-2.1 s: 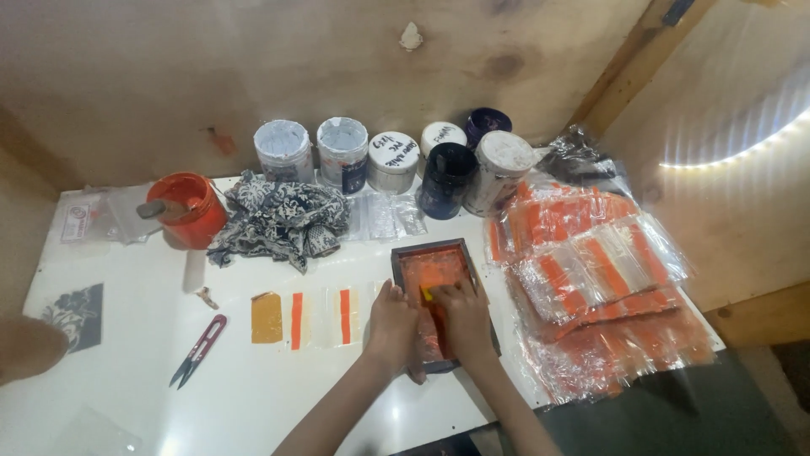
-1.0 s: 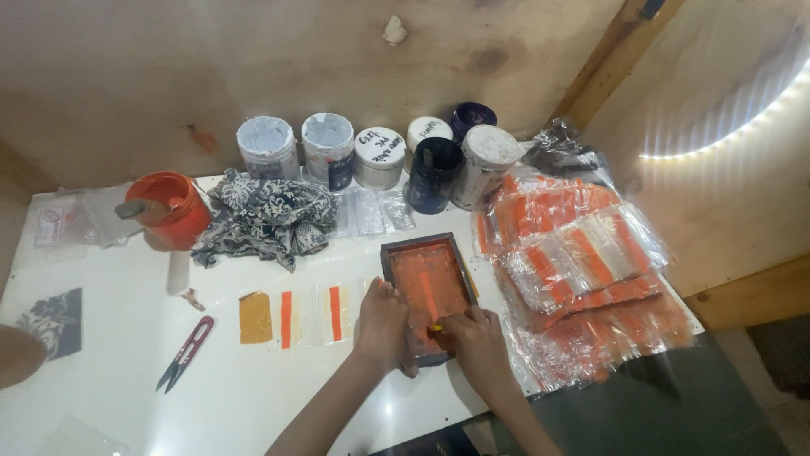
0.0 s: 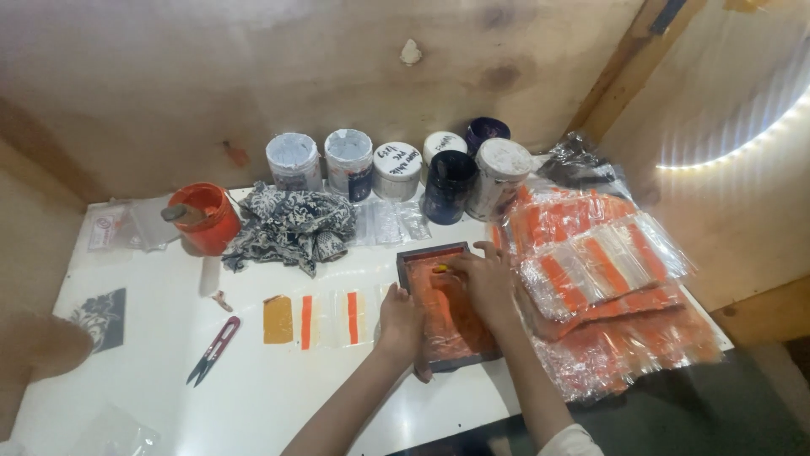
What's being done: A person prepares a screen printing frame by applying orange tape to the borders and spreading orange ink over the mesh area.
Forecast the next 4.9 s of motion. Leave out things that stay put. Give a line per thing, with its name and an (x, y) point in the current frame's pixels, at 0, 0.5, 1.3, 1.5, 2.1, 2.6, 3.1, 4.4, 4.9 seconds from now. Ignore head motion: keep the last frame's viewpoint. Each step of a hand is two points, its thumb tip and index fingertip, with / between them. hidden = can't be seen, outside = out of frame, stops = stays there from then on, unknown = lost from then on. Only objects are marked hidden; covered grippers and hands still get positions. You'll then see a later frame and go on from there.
small yellow squeegee: (442, 269) (444, 306) (437, 266) (429, 280) (443, 309) (443, 276) (451, 328) (443, 255) (424, 285)
left hand: (421, 349)/(413, 328) (430, 377)/(417, 323) (416, 358)/(413, 326) (431, 376)/(412, 328) (420, 364)/(416, 319) (413, 373)/(412, 320) (430, 382)/(410, 328) (407, 350)/(417, 312) (434, 381)/(411, 324)
right hand: (454, 274)/(449, 268) (453, 320)/(444, 300) (445, 272)/(432, 269) (446, 289)/(428, 281) (456, 312)/(444, 308) (444, 281)/(443, 277) (453, 334)/(451, 323) (443, 262)/(444, 262) (431, 292)/(422, 283)

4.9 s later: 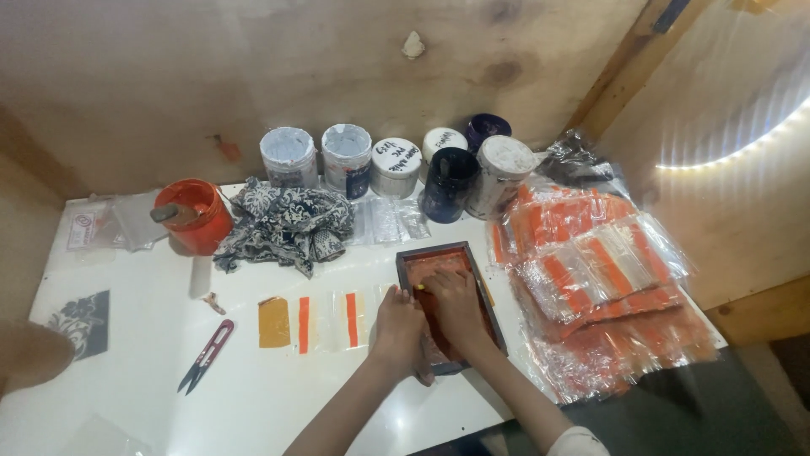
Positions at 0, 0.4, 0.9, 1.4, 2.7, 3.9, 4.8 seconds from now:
small yellow squeegee: (423, 288) (446, 346) (438, 265) (456, 316) (437, 279) (447, 302) (455, 314)
left hand: (434, 387)/(409, 328) (434, 392)/(409, 330) (407, 355)/(416, 315) (430, 389)/(409, 338) (421, 364)/(415, 326) (424, 374)/(415, 328) (413, 364)/(414, 328)
right hand: (429, 294)/(420, 286) (452, 353)/(448, 343) (436, 270)/(437, 263) (453, 329)/(454, 315) (441, 284)/(438, 280) (445, 310)/(446, 305) (453, 320)/(456, 314)

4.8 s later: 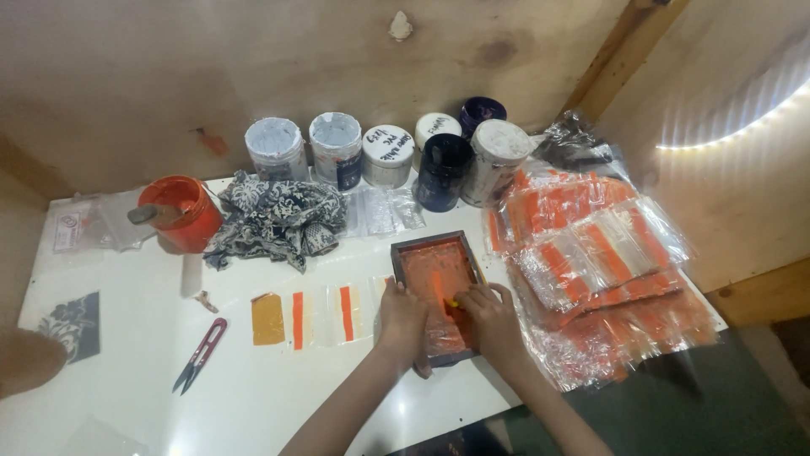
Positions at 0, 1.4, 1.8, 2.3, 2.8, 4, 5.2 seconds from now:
small yellow squeegee: (453, 303) (434, 258) (448, 326) (450, 330) (444, 322) (449, 323) (431, 262)
left hand: (411, 356)/(411, 319) (419, 352)/(420, 343) (415, 355)/(418, 366) (422, 358)/(421, 357) (424, 334)/(422, 343) (428, 344)/(428, 334) (422, 352)/(420, 359)
right hand: (452, 309)/(454, 303) (441, 256)/(431, 254) (460, 337)/(446, 324) (464, 342)/(449, 323) (451, 332)/(445, 315) (471, 343)/(449, 322) (432, 266)/(430, 255)

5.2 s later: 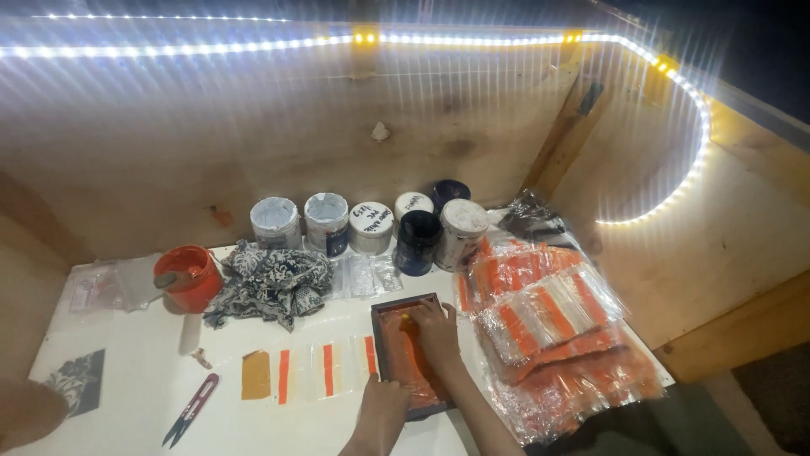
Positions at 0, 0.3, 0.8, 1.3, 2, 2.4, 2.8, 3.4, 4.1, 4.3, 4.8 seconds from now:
dark wooden screen printing frame with orange mesh: (416, 355) (417, 355) (417, 357) (416, 355) (418, 355) (419, 356) (421, 357) (420, 356) (432, 349) (439, 348) (296, 387)
small yellow squeegee: (408, 320) (409, 325) (408, 331) (407, 332) (419, 377) (416, 344) (423, 398) (423, 402) (443, 393) (450, 393) (330, 423)
left hand: (398, 407)/(396, 413) (398, 414)/(397, 412) (399, 425)/(389, 417) (399, 423)/(388, 417) (389, 413)/(398, 423) (389, 409)/(396, 417) (399, 425)/(394, 410) (345, 409)/(364, 376) (347, 407)/(366, 379) (357, 405)/(367, 377) (210, 447)/(217, 425)
right hand: (408, 324)/(406, 314) (412, 327)/(408, 318) (409, 336)/(408, 331) (409, 336)/(407, 331) (426, 380)/(417, 371) (431, 355)/(414, 341) (442, 409)/(423, 398) (404, 433)/(407, 412) (440, 414)/(436, 404) (443, 409)/(443, 403) outside/(290, 444)

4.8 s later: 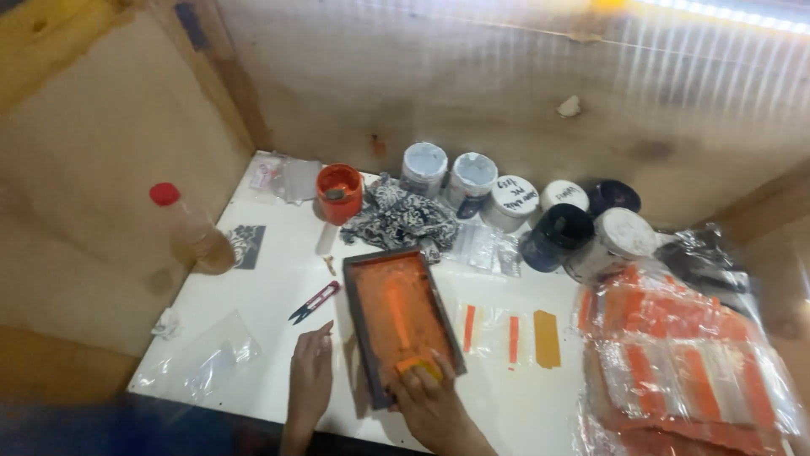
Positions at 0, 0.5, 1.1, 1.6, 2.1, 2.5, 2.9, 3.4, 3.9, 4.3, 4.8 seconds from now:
dark wooden screen printing frame with orange mesh: (401, 324) (307, 295) stops
small yellow squeegee: (418, 367) (324, 334) stops
black and white patterned cloth: (400, 220) (400, 220) (400, 220) (394, 218) (429, 396) (514, 446) (491, 433) (487, 434) (485, 428) (473, 419) (465, 378)
left hand: (324, 339)/(331, 323) (285, 355)/(275, 338) (309, 345)/(294, 331) (374, 374)/(373, 364) (386, 338)/(425, 318) (511, 425)/(512, 394) (493, 381)/(494, 362) (494, 391)/(498, 378) (476, 378)/(482, 357) (457, 322)/(470, 305) (482, 303)/(475, 297)
right hand: (394, 401)/(386, 371) (301, 355)/(298, 346) (454, 315)/(458, 302) (427, 244)/(415, 225) (518, 413)/(515, 402) (563, 433)/(552, 391) (523, 402)/(521, 383) (520, 399)/(520, 381) (507, 394)/(492, 368) (492, 376)/(497, 348) (492, 335)/(485, 310)

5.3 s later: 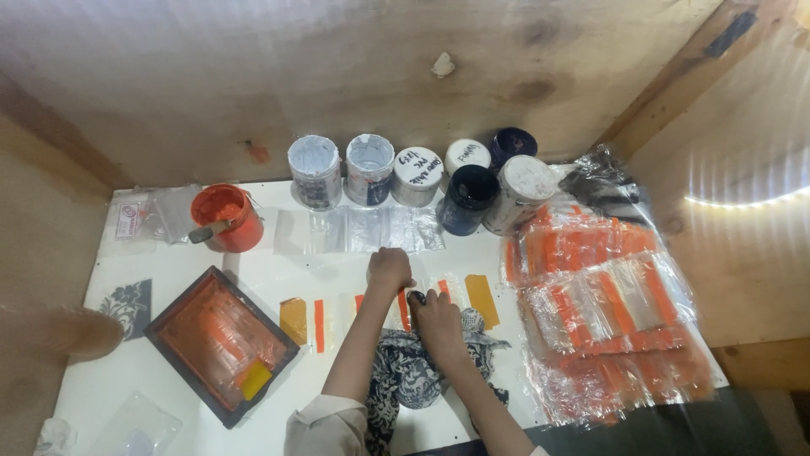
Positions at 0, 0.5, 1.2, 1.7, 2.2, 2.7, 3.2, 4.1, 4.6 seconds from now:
black and white patterned cloth: (418, 367) (420, 374) (425, 371) (430, 370) (433, 371) (440, 367) (442, 366) stops
left hand: (409, 284)/(403, 275) (406, 285)/(399, 270) (415, 286)/(407, 283) (403, 339)/(418, 308) (420, 359)/(422, 339) (426, 352)/(423, 346) (421, 351)/(422, 316) (451, 274)/(446, 266) (453, 271)/(445, 267)
right hand: (425, 317)/(412, 301) (438, 338)/(431, 335) (440, 319)/(418, 297) (438, 317)/(425, 299) (431, 321)/(416, 305) (424, 309)/(409, 283) (444, 302)/(449, 273) (466, 306)/(449, 286) (477, 324)/(461, 310)

